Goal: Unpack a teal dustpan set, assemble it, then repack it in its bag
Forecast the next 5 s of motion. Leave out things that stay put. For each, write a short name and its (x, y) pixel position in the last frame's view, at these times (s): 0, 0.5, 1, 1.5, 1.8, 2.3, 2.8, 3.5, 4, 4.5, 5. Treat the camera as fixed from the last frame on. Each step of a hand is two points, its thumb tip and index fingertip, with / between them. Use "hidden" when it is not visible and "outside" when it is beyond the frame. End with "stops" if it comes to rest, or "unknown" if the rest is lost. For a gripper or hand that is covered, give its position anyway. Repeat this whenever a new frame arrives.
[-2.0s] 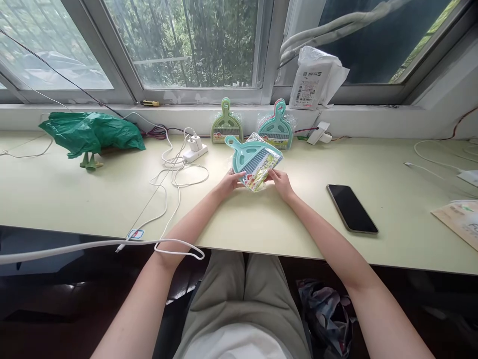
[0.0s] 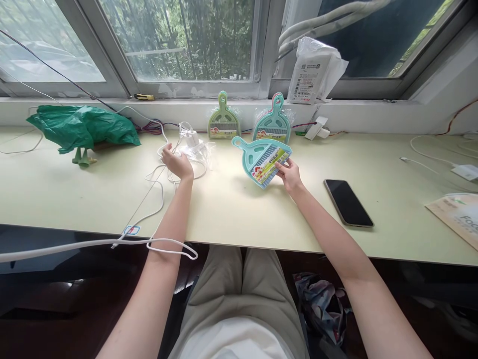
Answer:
teal dustpan: (262, 160) (260, 159) (248, 165) (251, 173) (252, 174) (258, 172) (256, 168) (251, 168) (246, 179) stops
teal hand brush: (260, 158) (258, 158) (246, 166) (250, 174) (249, 174) (254, 173) (259, 168) (268, 175) (291, 181) stops
colorful paper label: (270, 166) (268, 166) (274, 165) (316, 165) (324, 168) stops
clear plastic bag: (188, 151) (196, 160) stops
left hand: (181, 154)/(172, 144) (242, 163)/(244, 162) (233, 163)/(236, 165) (236, 163)/(237, 170) (236, 164)/(237, 171) (244, 166)/(246, 165) (252, 173)/(252, 158) (241, 160)/(243, 157) (231, 167)/(230, 175) (228, 168)/(229, 173) (223, 166)/(226, 166)
right hand: (274, 162)/(278, 158) (271, 162)/(275, 159) (277, 160)/(273, 166) (321, 164)/(313, 161) (302, 166)/(304, 160) (255, 170)/(259, 168) (258, 168)/(263, 168) (265, 164)/(273, 168) (288, 171)/(293, 173) (284, 175)/(289, 176) (298, 163)/(296, 164)

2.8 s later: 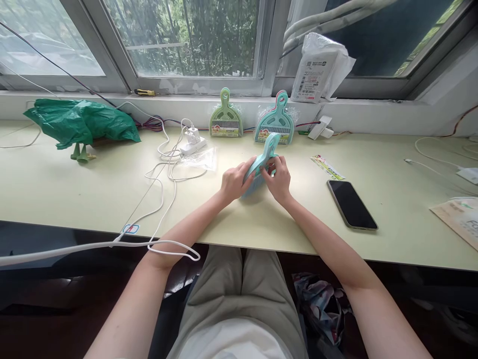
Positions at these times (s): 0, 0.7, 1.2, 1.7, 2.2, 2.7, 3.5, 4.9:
teal dustpan: (258, 168) (253, 168) (247, 178) (246, 178) (247, 179) (247, 179) (247, 179) (260, 179)
teal hand brush: (262, 168) (271, 175) (294, 182) (290, 185) (291, 183) (291, 183) (290, 183) (278, 184)
left hand: (255, 172)/(255, 157) (243, 159)/(246, 156) (233, 166)/(232, 174) (230, 166)/(231, 171) (224, 165)/(227, 164) (220, 165)/(227, 166) (225, 163)/(229, 163) (247, 179)/(243, 186)
right hand: (261, 167)/(266, 168) (268, 164)/(276, 167) (291, 171)/(296, 173) (286, 175)/(291, 176) (302, 163)/(299, 164) (301, 164)/(300, 167) (292, 169)/(295, 171) (274, 174)/(277, 174)

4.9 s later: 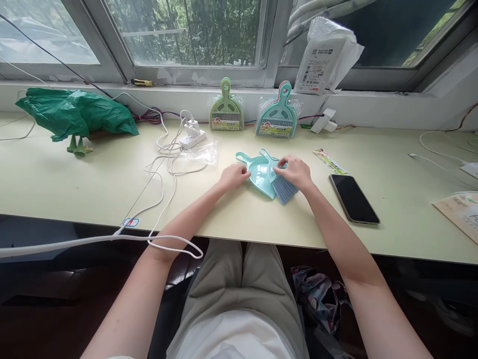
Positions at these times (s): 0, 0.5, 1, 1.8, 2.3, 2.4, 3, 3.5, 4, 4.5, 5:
teal dustpan: (261, 174) (275, 180) (276, 181) (276, 182) (276, 181) (276, 182) (276, 181) (270, 166) (260, 151) (254, 152) (251, 151)
teal hand brush: (279, 178) (276, 182) (276, 183) (277, 183) (277, 183) (277, 183) (276, 182) (267, 166) (260, 151) (253, 152) (250, 151)
colorful paper label: (330, 163) (330, 163) (330, 163) (330, 163) (330, 163) (330, 163) (330, 163) (330, 163) (330, 163) (304, 155) (294, 161)
left hand: (248, 173)/(244, 181) (260, 181)/(260, 187) (248, 176)/(256, 172) (248, 175)/(256, 174) (247, 175)/(255, 175) (247, 175)/(255, 175) (246, 175)/(253, 176) (252, 156)/(248, 149) (253, 151)/(250, 148) (244, 150)/(242, 150) (240, 150)/(239, 149)
right hand: (276, 168)/(278, 168) (270, 172)/(272, 172) (265, 177)/(266, 175) (265, 178)/(266, 176) (265, 178)/(266, 177) (265, 178)/(266, 177) (265, 178)/(266, 177) (263, 157)/(267, 156) (291, 143)/(295, 138) (297, 159)/(299, 156) (304, 163)/(309, 159)

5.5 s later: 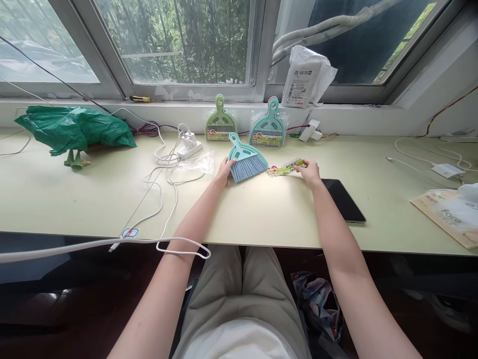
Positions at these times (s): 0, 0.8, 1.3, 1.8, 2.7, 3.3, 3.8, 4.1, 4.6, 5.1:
teal dustpan: (246, 160) (256, 165) (256, 164) (256, 164) (255, 157) (261, 159) stops
teal hand brush: (246, 160) (255, 162) (254, 161) (255, 161) (253, 154) (259, 156) stops
colorful paper label: (288, 168) (261, 173) (261, 173) (261, 173) (259, 164) (266, 167) stops
left hand: (237, 159)/(235, 159) (252, 168)/(247, 162) (252, 171)/(246, 162) (251, 169)/(245, 161) (248, 163)/(241, 157) (254, 165)/(247, 159) stops
right hand: (294, 167)/(295, 162) (266, 170)/(271, 168) (269, 172)/(275, 164) (269, 173)/(274, 166) (273, 161)/(276, 166) (266, 165)/(267, 165) stops

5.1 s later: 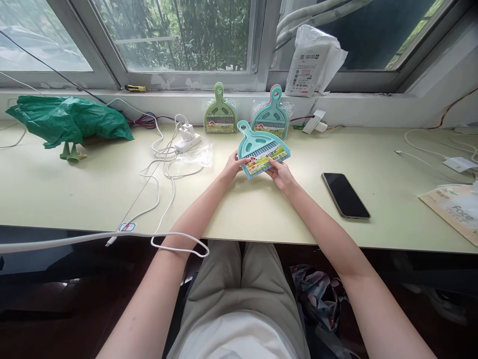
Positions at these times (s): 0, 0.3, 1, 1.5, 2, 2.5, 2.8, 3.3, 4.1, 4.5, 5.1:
teal dustpan: (262, 152) (262, 150) (262, 151) (263, 152) (263, 154) (262, 155) (262, 156) (258, 163) (255, 163) (262, 160) (263, 153)
teal hand brush: (260, 149) (260, 147) (260, 148) (261, 149) (261, 151) (259, 153) (259, 154) (255, 161) (254, 161) (260, 158) (261, 150)
colorful paper label: (266, 160) (266, 159) (265, 159) (267, 160) (267, 161) (266, 161) (266, 163) (264, 166) (262, 168) (267, 163) (267, 159)
clear plastic bag: (193, 155) (193, 155) (193, 155) (193, 155) (193, 155) (195, 154) (205, 155) (213, 150) (226, 141) (230, 142) (241, 122)
left hand: (252, 159)/(248, 153) (252, 159)/(248, 152) (251, 159)/(247, 151) (252, 160)/(249, 152) (228, 144)/(228, 139) (205, 157)/(201, 144) (223, 162)/(227, 157) unknown
right hand: (269, 158)/(268, 156) (273, 156)/(269, 155) (264, 160)/(265, 158) (264, 161)/(266, 159) (264, 161)/(267, 158) (264, 163)/(266, 160) (264, 163)/(265, 160) (262, 166)/(263, 163) (258, 168)/(259, 165) (265, 164)/(266, 161) (264, 159)/(266, 158)

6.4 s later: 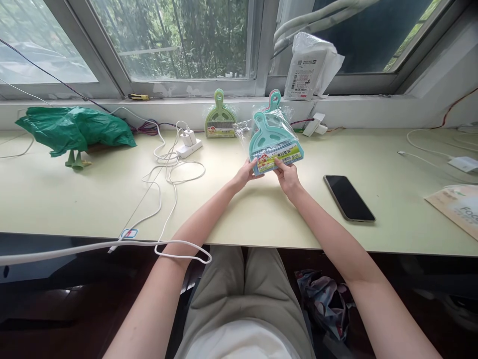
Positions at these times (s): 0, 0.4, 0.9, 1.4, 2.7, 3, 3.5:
teal dustpan: (273, 147) (271, 147) (271, 148) (269, 149) (269, 149) (269, 149) (265, 152)
teal hand brush: (272, 144) (269, 145) (269, 145) (267, 146) (268, 146) (268, 146) (264, 151)
clear plastic bag: (265, 134) (262, 135) (263, 136) (261, 135) (263, 136) (263, 136) (256, 140)
left hand: (258, 157)/(261, 155) (259, 156)/(258, 151) (259, 160)/(257, 148) (256, 164)/(259, 156) (258, 168)/(263, 158) stops
right hand: (274, 158)/(276, 155) (271, 159)/(274, 157) (270, 160)/(273, 157) (269, 161)/(271, 160) (269, 160)/(272, 157) (269, 160)/(272, 158) (265, 163)/(268, 161)

